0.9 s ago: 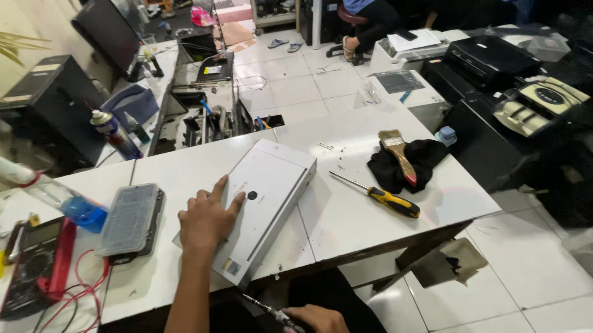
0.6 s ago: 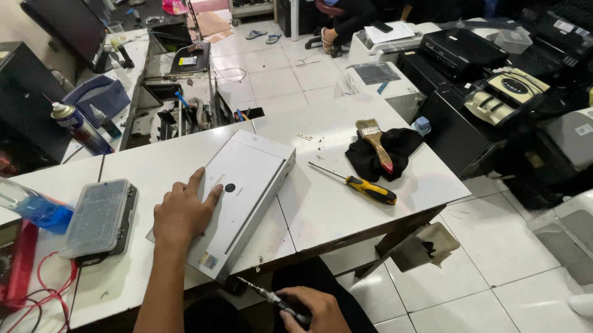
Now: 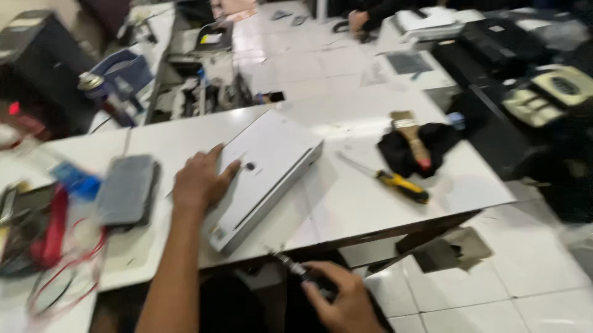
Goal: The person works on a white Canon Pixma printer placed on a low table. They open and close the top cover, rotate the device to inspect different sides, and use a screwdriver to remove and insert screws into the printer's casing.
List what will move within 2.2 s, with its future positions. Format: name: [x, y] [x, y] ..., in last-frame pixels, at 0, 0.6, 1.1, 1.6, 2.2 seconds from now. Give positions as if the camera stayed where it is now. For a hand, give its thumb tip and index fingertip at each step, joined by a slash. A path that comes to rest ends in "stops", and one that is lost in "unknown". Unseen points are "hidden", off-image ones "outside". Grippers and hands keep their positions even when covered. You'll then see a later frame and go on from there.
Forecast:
white Canon printer: [256, 176] [261, 158] stops
black and silver screwdriver: [303, 273] [304, 255] [363, 236] [393, 219] [400, 220]
left hand: [242, 159]/[227, 144] [225, 203]/[230, 178] [229, 151]/[208, 142] [233, 147]/[218, 136] [237, 146]/[224, 132]
right hand: [310, 284]/[308, 265] [310, 270]/[309, 254] [366, 251]/[363, 238] [396, 234]/[393, 221] [396, 232]/[401, 228]

